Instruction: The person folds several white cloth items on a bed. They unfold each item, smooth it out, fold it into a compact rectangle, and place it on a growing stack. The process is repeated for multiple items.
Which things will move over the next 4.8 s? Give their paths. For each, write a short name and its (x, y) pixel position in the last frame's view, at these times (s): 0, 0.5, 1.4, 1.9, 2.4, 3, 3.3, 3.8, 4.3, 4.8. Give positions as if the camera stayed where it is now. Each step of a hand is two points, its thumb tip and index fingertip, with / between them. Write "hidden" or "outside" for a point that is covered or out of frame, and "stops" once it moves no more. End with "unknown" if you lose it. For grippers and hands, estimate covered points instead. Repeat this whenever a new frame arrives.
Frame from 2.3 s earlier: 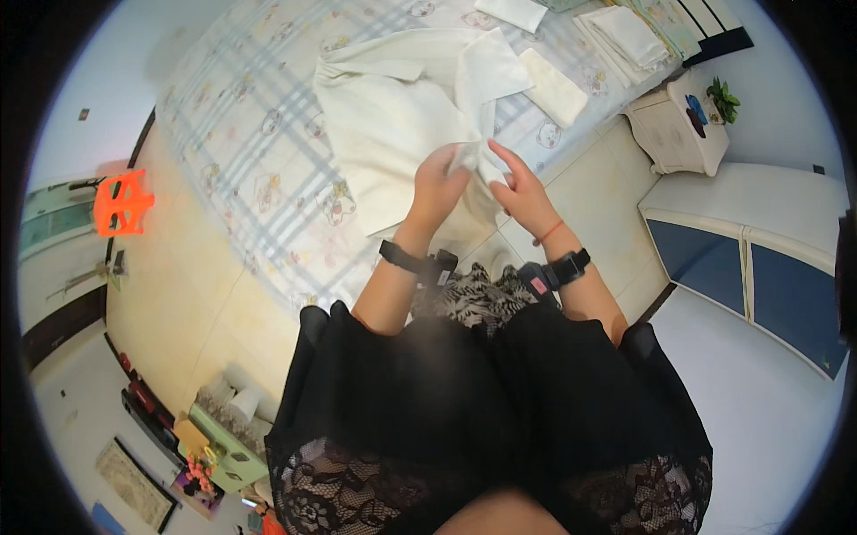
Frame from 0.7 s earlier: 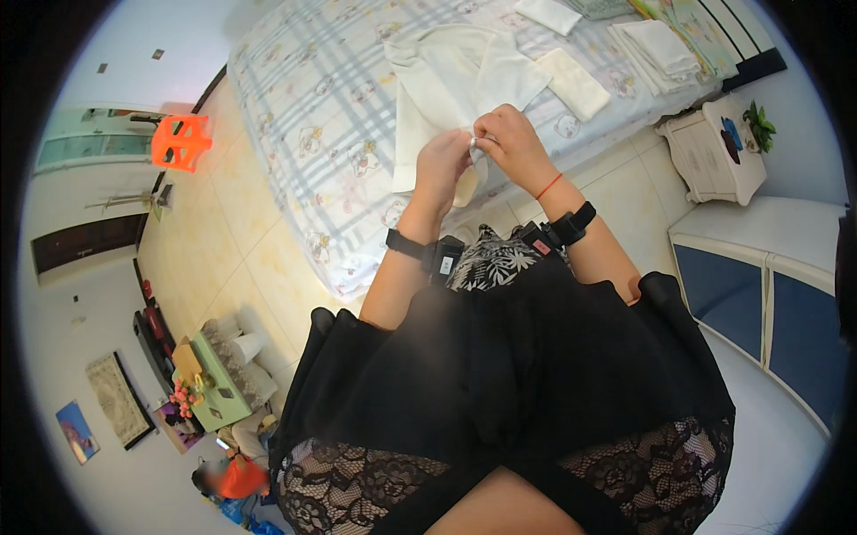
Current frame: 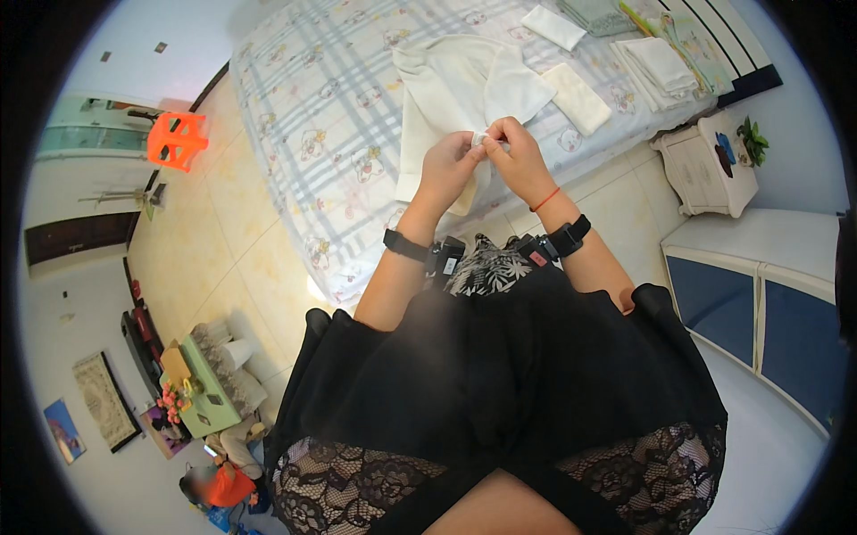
white pillowcase: (463, 96) (459, 88) (470, 91) (458, 83) (445, 78) (443, 110) (445, 113) (448, 111) (422, 113) (428, 118)
left hand: (483, 146)/(485, 142) (463, 137)/(464, 131) (453, 144)/(454, 136) (447, 146)/(447, 138) (372, 94)/(373, 85) (381, 157)/(384, 148) (398, 172)/(402, 163) (405, 166)/(406, 157) (318, 133)/(320, 129) (293, 122)/(301, 118)
right hand: (487, 142)/(492, 138) (475, 138)/(475, 120) (510, 126)/(501, 124) (482, 126)/(473, 125) (542, 44)/(529, 36) (474, 160)/(463, 162) (465, 174)/(455, 177) (462, 143)/(458, 132) (495, 74)/(483, 71) (500, 84)/(498, 88)

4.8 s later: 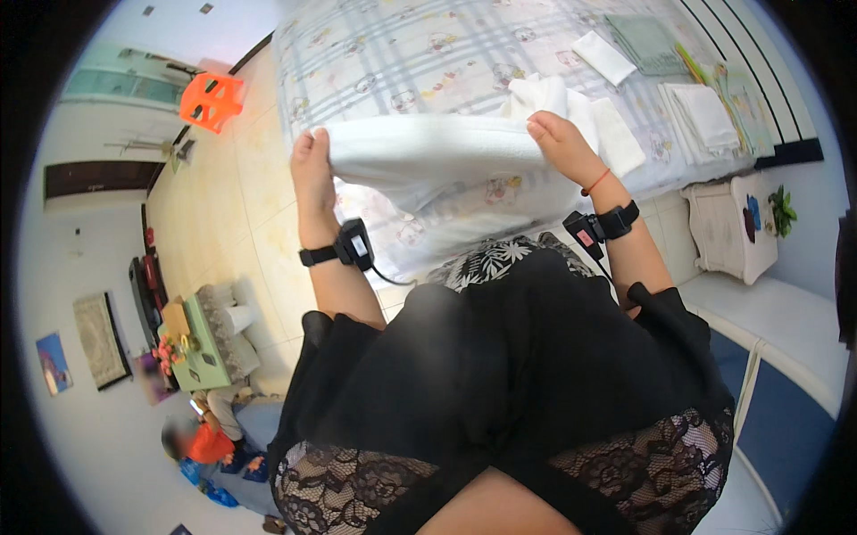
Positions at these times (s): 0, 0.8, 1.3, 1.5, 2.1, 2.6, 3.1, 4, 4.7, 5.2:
white pillowcase: (455, 150) (489, 162) (518, 147) (523, 139) (517, 167) (508, 151) (502, 156) (519, 161) (510, 140) (517, 166)
left hand: (322, 128)/(331, 125) (361, 130)/(363, 131) (473, 155)/(470, 135) (510, 181)/(509, 162) (475, 166)/(470, 162) (475, 183)/(471, 177) (481, 192)/(478, 187) (458, 157)/(455, 154) (520, 179)/(519, 170) (496, 171)/(496, 166)
right hand: (535, 128)/(533, 129) (531, 159)/(536, 162) (522, 167)/(521, 167) (507, 172)/(509, 170) (546, 213)/(534, 209) (498, 189)/(487, 176) (541, 168)/(538, 151) (586, 158)/(584, 154) (531, 171)/(530, 165) (552, 210)/(541, 203)

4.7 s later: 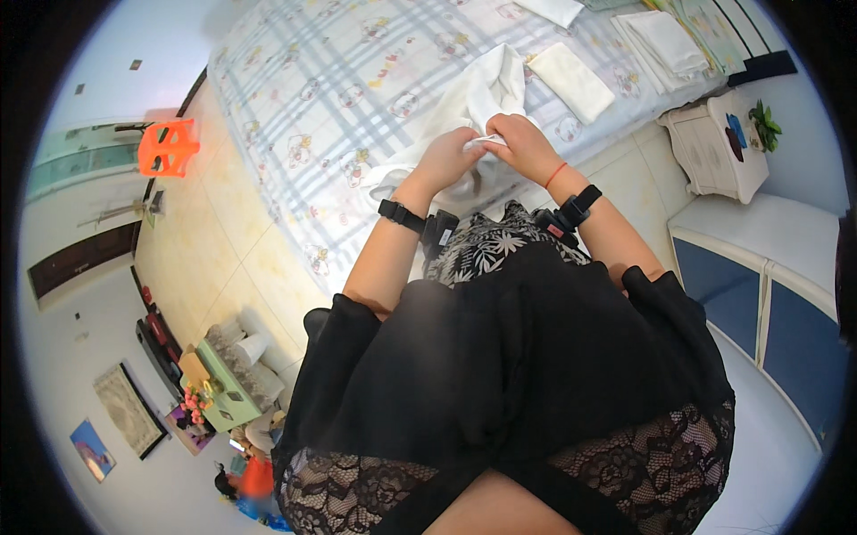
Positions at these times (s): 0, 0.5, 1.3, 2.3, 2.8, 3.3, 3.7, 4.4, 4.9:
white pillowcase: (462, 114) (478, 137) (464, 125) (468, 144) (458, 145) (456, 141) (448, 143) (471, 132) (454, 152)
left hand: (483, 151)/(480, 141) (456, 149)/(455, 144) (463, 160)/(464, 155) (448, 172)/(448, 170) (439, 180)/(439, 177) (450, 188)/(450, 187) (464, 203)/(462, 199) (428, 145)/(428, 140) (405, 152)/(410, 144)
right hand: (493, 141)/(490, 135) (526, 173)/(512, 168) (482, 143)/(486, 130) (529, 131)/(531, 127) (487, 165)/(487, 166) (466, 126)/(467, 124) (458, 163)/(459, 157) (526, 103)/(523, 97) (538, 132)/(540, 129)

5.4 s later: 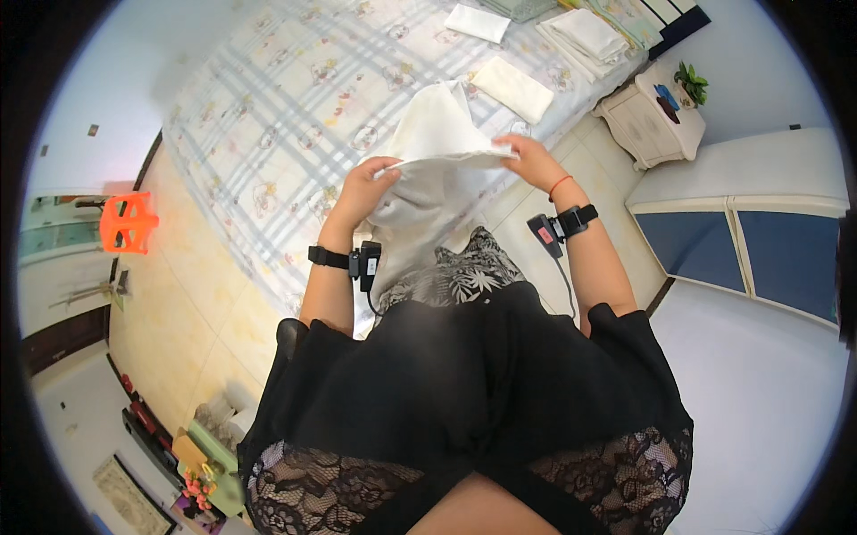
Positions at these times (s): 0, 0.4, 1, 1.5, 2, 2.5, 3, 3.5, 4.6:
white pillowcase: (428, 181) (458, 156) (433, 172) (419, 137) (401, 36) (400, 194) (398, 187) (343, 108) (385, 183)
left hand: (397, 172)/(399, 166) (383, 156)/(371, 153) (340, 208)/(344, 192) (285, 120)/(281, 120) (168, 162)/(168, 147) (284, 276)/(284, 272) (288, 236)/(291, 237) (167, 247)/(172, 225) (290, 279)/(292, 282)
right hand: (500, 158)/(494, 145) (617, 131)/(618, 129) (604, 137)/(600, 141) (557, 58)/(551, 52) (637, 100)/(628, 90) (541, 216)/(531, 216) (533, 203)/(526, 202) (588, 87)/(581, 79) (538, 160)/(527, 157)

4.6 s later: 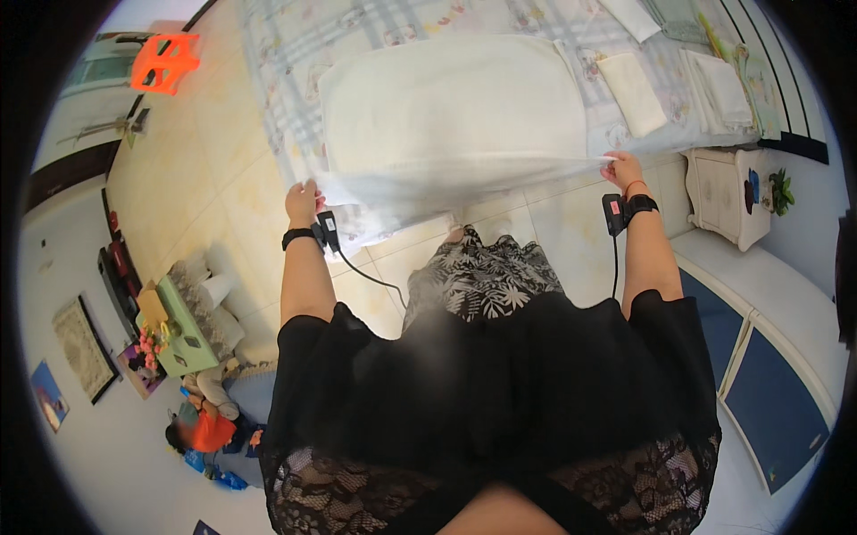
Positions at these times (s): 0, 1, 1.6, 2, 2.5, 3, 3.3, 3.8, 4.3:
white pillowcase: (453, 118) (448, 123) (461, 112) (461, 114) (460, 108) (446, 117) (441, 120) stops
left hand: (313, 181)/(313, 184) (435, 163)/(423, 138) (480, 163)/(461, 135) (480, 162)/(462, 135) (478, 164)/(459, 138) (474, 159)/(463, 136) (411, 132)/(408, 121) (327, 101)/(321, 105) (317, 95)/(303, 90)
right hand: (610, 165)/(601, 156) (560, 136)/(573, 130) (546, 57)/(544, 54) (556, 61)/(555, 65) (562, 48)/(554, 51) (546, 117)/(543, 106) (554, 149)/(555, 125) (485, 207)/(486, 181) (486, 195)/(490, 174)

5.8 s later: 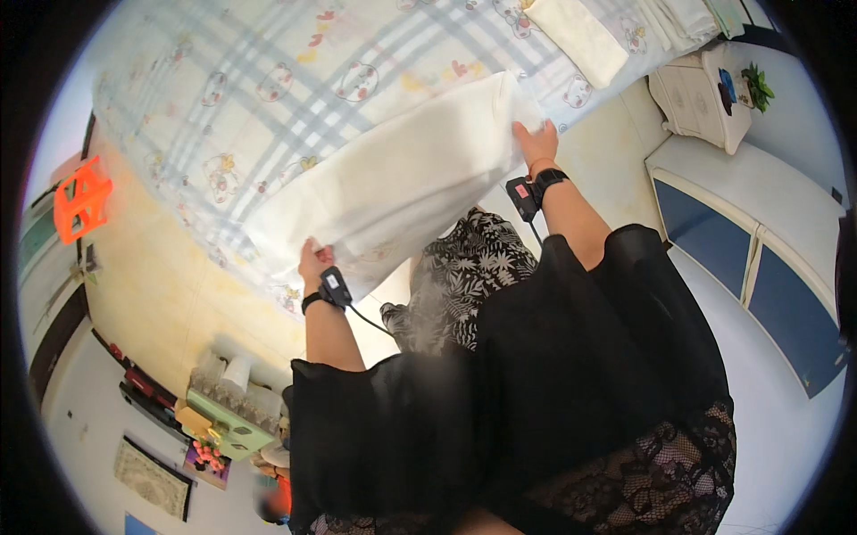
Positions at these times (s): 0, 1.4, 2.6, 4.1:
white pillowcase: (399, 174) (404, 160) (360, 191) (363, 194)
left hand: (307, 240)/(315, 240) (292, 259)/(296, 258) (319, 259)/(304, 249) (297, 251)/(293, 248)
right hand: (515, 123)/(542, 119) (539, 110)/(552, 98) (425, 199)/(425, 176) (462, 198)/(453, 166)

